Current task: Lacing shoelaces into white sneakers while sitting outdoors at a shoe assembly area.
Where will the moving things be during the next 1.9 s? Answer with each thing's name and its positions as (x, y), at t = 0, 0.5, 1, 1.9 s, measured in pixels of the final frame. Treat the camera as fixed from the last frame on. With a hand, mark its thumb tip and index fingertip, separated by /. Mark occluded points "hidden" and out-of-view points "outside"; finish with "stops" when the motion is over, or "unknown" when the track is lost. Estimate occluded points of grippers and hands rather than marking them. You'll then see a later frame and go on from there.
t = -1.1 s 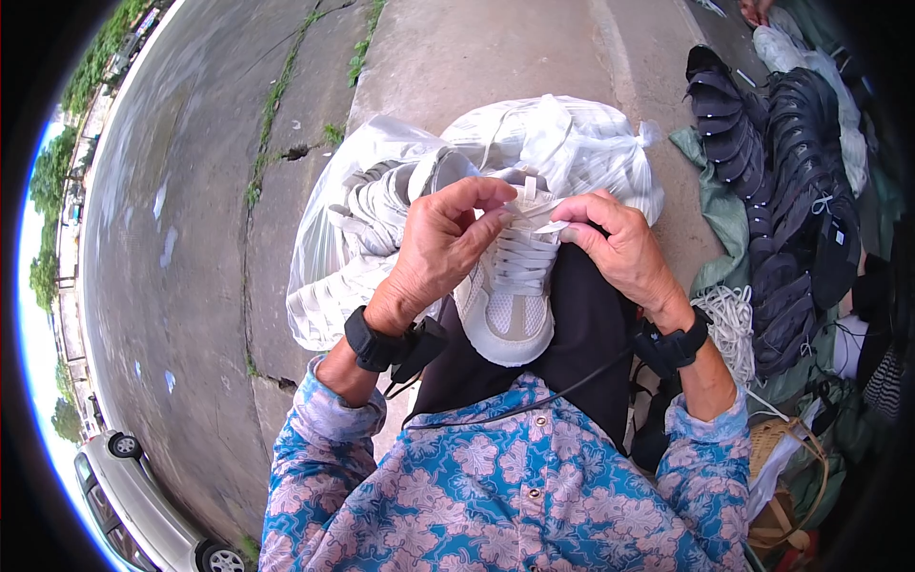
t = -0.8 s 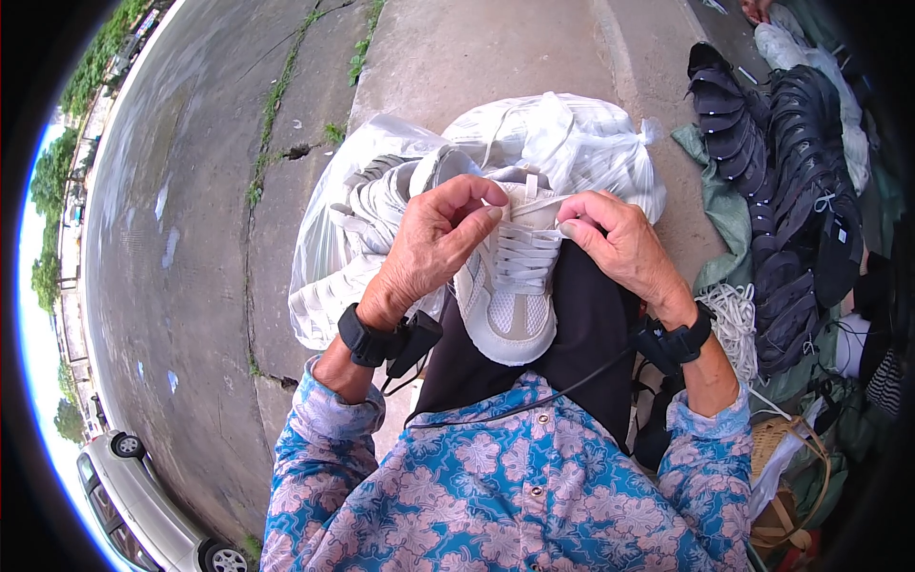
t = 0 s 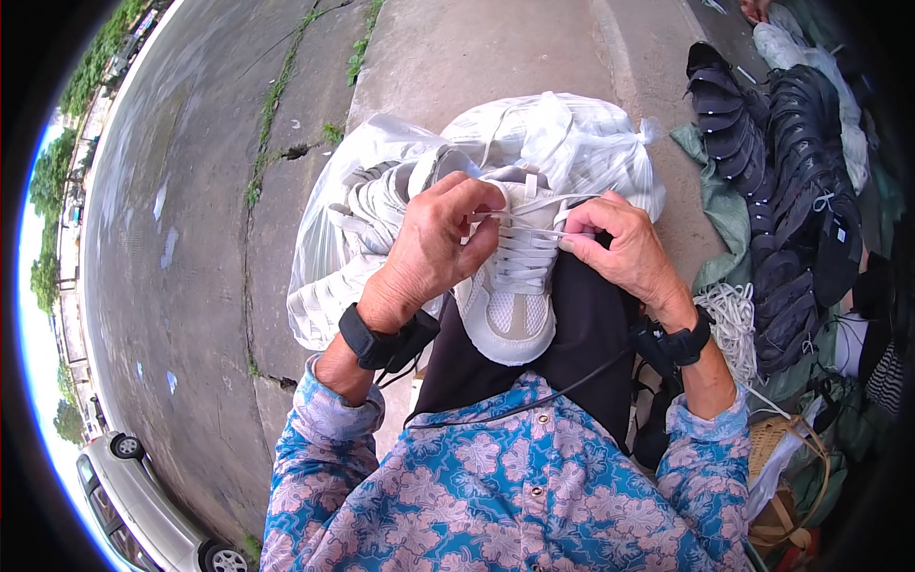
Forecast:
left hand: (492, 222)/(497, 208) (493, 200)/(490, 193) (486, 202)/(470, 204) (442, 218)/(445, 191)
right hand: (567, 244)/(580, 237) (568, 242)/(579, 235) (567, 245)/(576, 237) (580, 205)/(566, 191)

